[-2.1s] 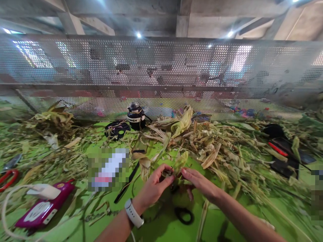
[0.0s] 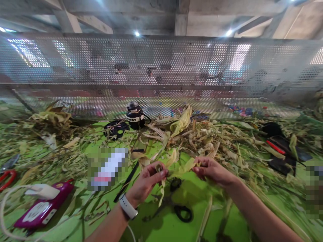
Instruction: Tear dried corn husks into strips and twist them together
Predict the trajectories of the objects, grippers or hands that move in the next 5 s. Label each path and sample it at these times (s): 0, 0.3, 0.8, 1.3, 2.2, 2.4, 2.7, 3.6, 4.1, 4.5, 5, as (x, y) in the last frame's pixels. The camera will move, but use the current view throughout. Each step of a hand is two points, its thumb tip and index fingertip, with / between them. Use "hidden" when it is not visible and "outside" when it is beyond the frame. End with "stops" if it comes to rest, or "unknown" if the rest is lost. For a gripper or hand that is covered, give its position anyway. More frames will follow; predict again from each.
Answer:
pale green corn husk strips: (172, 171) (175, 178) (178, 172) (178, 177) (175, 178) (176, 179) (175, 179) (173, 181) (177, 179) (183, 189) (182, 190)
left hand: (168, 173)/(165, 174) (174, 179)/(170, 182) (175, 176)/(173, 179) (179, 179)/(172, 173) (179, 182)/(173, 172) (180, 183)/(174, 172) (177, 186)/(174, 173) (175, 183)/(171, 165) (177, 185)/(177, 168) (183, 198)/(186, 174) (190, 199)/(184, 194)
right hand: (195, 169)/(193, 169) (192, 160)/(192, 165) (188, 159)/(185, 170) (186, 167)/(182, 171) (180, 179)/(182, 186) (180, 178)/(182, 186) (176, 181)/(179, 187) (179, 181)/(177, 181) (182, 180)/(179, 174) (181, 181)/(181, 191) (180, 172)/(180, 177)

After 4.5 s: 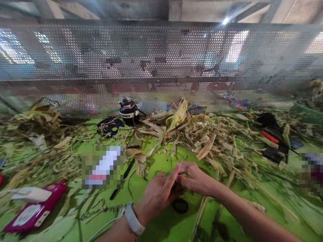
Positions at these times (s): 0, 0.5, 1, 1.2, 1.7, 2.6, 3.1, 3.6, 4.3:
pale green corn husk strips: (180, 183) (178, 184) (192, 226) (194, 218) (181, 186) (172, 168) (169, 164) (161, 155) (171, 169)
left hand: (180, 191)/(182, 167) (186, 192)/(180, 187) outside (195, 226)/(195, 222) (185, 188)/(182, 197) (174, 171)/(174, 172) (171, 168)/(172, 166) unknown
right hand: (178, 175)/(178, 184) (175, 167)/(176, 171) (174, 163)/(174, 170) (177, 157)/(177, 168) (177, 167)/(182, 169) (181, 156)/(184, 171) (172, 175)/(176, 178) (181, 172)/(187, 178) (180, 158)/(185, 169)

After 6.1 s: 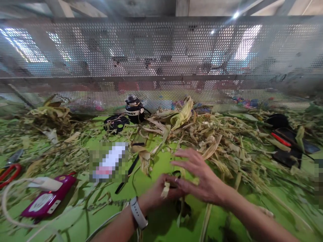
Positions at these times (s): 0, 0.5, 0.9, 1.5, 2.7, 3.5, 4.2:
pale green corn husk strips: (179, 188) (180, 193) (190, 202) (174, 184) (172, 167) (169, 165) (176, 165)
right hand: (180, 179)/(172, 165) (174, 182)/(170, 188) (178, 171)/(173, 167) (182, 178)/(189, 190) (181, 180)/(173, 178) (181, 183)/(175, 181) (184, 163)/(186, 169)

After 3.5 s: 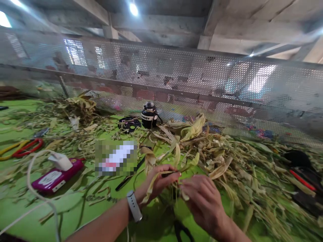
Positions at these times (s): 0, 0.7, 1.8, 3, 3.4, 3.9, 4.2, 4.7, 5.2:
pale green corn husk strips: (177, 172) (183, 175) (189, 154) (179, 159) (179, 163) (183, 161) stops
left hand: (181, 175)/(180, 179) (184, 186)/(182, 177) (190, 155)/(188, 160) (176, 159)/(171, 152) (181, 170)/(184, 159) (180, 165)/(178, 156) (186, 169)/(180, 160) (183, 170)/(178, 163) (181, 166)/(176, 158)
right hand: (186, 194)/(180, 190) (192, 175)/(192, 183) (200, 155)/(198, 159) (182, 170)/(182, 172) (184, 166)/(184, 169) (185, 165)/(187, 167) (186, 165)/(187, 166) (187, 166)/(187, 163) (185, 166)/(186, 163)

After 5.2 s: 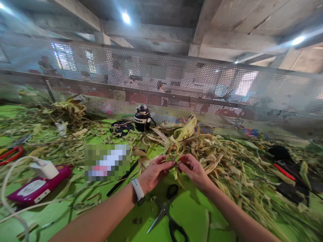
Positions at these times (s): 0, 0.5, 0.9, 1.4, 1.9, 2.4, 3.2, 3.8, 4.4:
left hand: (174, 164)/(169, 158) (173, 163)/(169, 159) (173, 163)/(167, 159) (175, 165)/(173, 163) (175, 165)/(174, 161) (176, 168)/(177, 166) (173, 161)/(169, 159) (174, 163)/(165, 161) (170, 159)/(161, 161)
right hand: (178, 164)/(179, 162) (180, 166)/(176, 162) (179, 173)/(172, 162) (179, 174)/(173, 168) (180, 174)/(173, 168) (180, 166)/(178, 165) (182, 160)/(182, 163) (180, 163)/(182, 159) (183, 159)/(184, 163)

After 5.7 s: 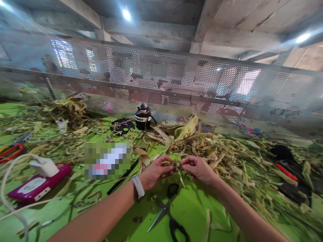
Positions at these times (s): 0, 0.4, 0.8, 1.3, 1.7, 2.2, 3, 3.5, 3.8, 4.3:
left hand: (176, 169)/(171, 163) (177, 169)/(171, 163) (177, 170)/(171, 165) (177, 168)/(170, 164) (178, 170)/(171, 163) (179, 170)/(171, 164) (179, 168)/(171, 160) (180, 170)/(174, 161) (179, 172)/(175, 160) (179, 178)/(180, 160)
right hand: (182, 168)/(183, 167) (181, 168)/(183, 166) (180, 167)/(182, 168) (176, 168)/(178, 169) (179, 166)/(180, 166) (178, 167)/(179, 166) (180, 168)/(178, 166) (181, 166)/(182, 169) (180, 169)/(179, 161) (181, 172)/(179, 174)

